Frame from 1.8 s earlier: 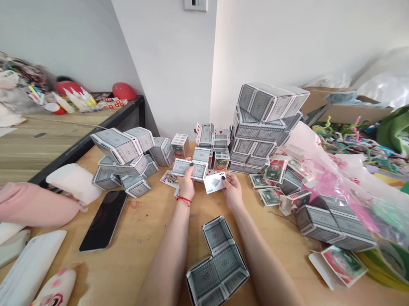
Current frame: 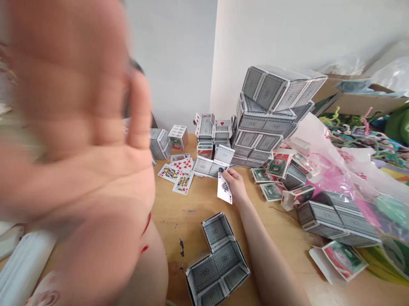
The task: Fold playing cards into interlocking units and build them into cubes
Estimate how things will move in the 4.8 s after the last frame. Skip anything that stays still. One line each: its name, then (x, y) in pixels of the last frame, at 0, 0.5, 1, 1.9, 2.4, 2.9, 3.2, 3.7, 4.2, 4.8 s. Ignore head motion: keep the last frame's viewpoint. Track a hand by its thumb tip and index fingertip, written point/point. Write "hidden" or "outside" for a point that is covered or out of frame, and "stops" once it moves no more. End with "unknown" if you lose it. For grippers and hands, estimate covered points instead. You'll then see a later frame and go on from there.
interlocked grey-backed card unit: (214, 163) (204, 172) (200, 169) (193, 165) (193, 166) (193, 168) (194, 168) (197, 169) (200, 170) (203, 172)
ace of spades card: (224, 188) (224, 188) (222, 175) (217, 168) (215, 170) (215, 174) (215, 175) (216, 176) (217, 178) (217, 179)
right hand: (222, 171)/(222, 174) (220, 174)/(218, 171) (232, 168)/(231, 168) (221, 174)/(220, 165) (220, 178)/(217, 165) (220, 181)/(215, 167) (221, 183)/(215, 169) (219, 177)/(216, 173) (219, 177)/(217, 175) (219, 177)/(218, 177)

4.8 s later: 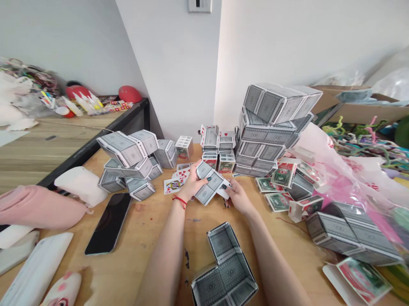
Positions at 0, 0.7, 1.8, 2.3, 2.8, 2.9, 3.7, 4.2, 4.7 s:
interlocked grey-backed card unit: (208, 181) (213, 184) (220, 186) (220, 190) stops
ace of spades card: (223, 189) (231, 184) (235, 179) stops
left hand: (208, 179)/(201, 161) (206, 175)/(200, 167) (216, 181)/(208, 172) stops
right hand: (224, 186)/(224, 186) (229, 183)/(233, 180) stops

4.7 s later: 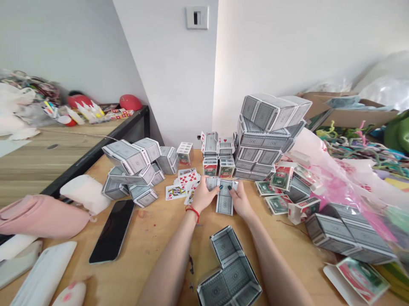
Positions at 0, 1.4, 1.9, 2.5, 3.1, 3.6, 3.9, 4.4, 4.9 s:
left hand: (219, 188)/(212, 179) (213, 185)/(215, 180) (212, 184)/(215, 182) (214, 186)/(215, 183) (216, 188)/(216, 183) (218, 187)/(218, 182) (215, 185)/(212, 175) (216, 185)/(218, 180) (212, 182)/(213, 187)
right hand: (230, 187)/(230, 181) (231, 186)/(229, 190) (227, 189)/(216, 191) (225, 191)/(219, 194) (225, 191)/(222, 197) (226, 189)/(224, 179) (226, 189)/(224, 182) (224, 190)/(222, 184) (221, 191)/(221, 192)

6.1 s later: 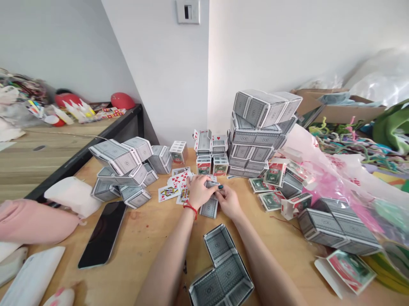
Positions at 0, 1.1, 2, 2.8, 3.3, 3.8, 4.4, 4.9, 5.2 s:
interlocked grey-backed card unit: (210, 198) (212, 185) (210, 188) (210, 185) (212, 184) (219, 190) (190, 166) (198, 168) (198, 167)
red face card: hidden (184, 197) (184, 197) (184, 197) (184, 197) (184, 197) (184, 197) (198, 206) (199, 207)
left hand: (218, 186)/(213, 185) (216, 186)/(213, 179) (217, 190)/(218, 186) (213, 182)/(215, 184) (200, 176)/(201, 170) (207, 189)/(208, 184) (187, 174)/(186, 172) (192, 174)/(193, 174) (195, 176)/(193, 174)
right hand: (215, 193)/(216, 193) (223, 185)/(224, 181) (225, 184)/(224, 191) (220, 184)/(220, 192) (225, 182)/(220, 189) (233, 179)/(223, 186) (201, 204)/(202, 190) (197, 212)/(202, 193) (200, 210)/(204, 197)

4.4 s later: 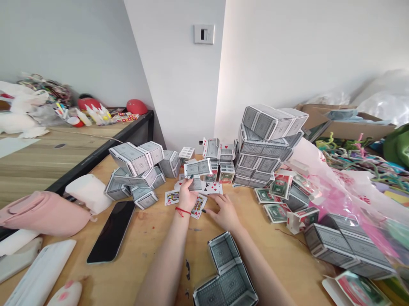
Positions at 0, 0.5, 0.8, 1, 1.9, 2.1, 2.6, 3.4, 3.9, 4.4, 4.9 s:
interlocked grey-backed card unit: (197, 172) (205, 174) (205, 173) (198, 170) (197, 169) (199, 169) (204, 171) (204, 176) (209, 179) (208, 184) (209, 185)
red face card: (199, 206) (204, 211) (204, 212) (207, 210) (215, 190) (215, 194) (217, 196) (219, 198) stops
left hand: (194, 179)/(193, 177) (199, 180)/(200, 179) (201, 182)/(200, 180) (202, 186)/(197, 179) (199, 178)/(199, 173) (199, 178)/(199, 172) (202, 179)/(202, 171) (200, 180)/(198, 172) (205, 182)/(203, 173) (199, 179)/(199, 171) (201, 179)/(201, 173)
right hand: (207, 210)/(207, 196) (202, 217)/(208, 199) (205, 215)/(209, 203) (213, 204)/(215, 207) (221, 197)/(218, 199) (221, 197)/(218, 201) (221, 197)/(221, 204) (221, 197)/(218, 198) (221, 196)/(220, 200) (216, 202)/(215, 202) (215, 202)/(214, 200)

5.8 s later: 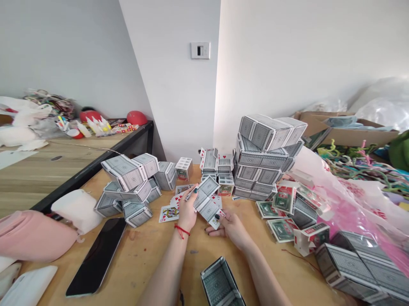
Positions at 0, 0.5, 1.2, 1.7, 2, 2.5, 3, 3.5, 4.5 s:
right hand: (215, 215)/(213, 217) (216, 213)/(215, 219) (212, 219)/(215, 221) (214, 221)/(214, 224) (215, 221)/(214, 225) (215, 221)/(214, 225) (214, 221)/(214, 223) (215, 225)/(212, 226) (208, 222)/(210, 222)

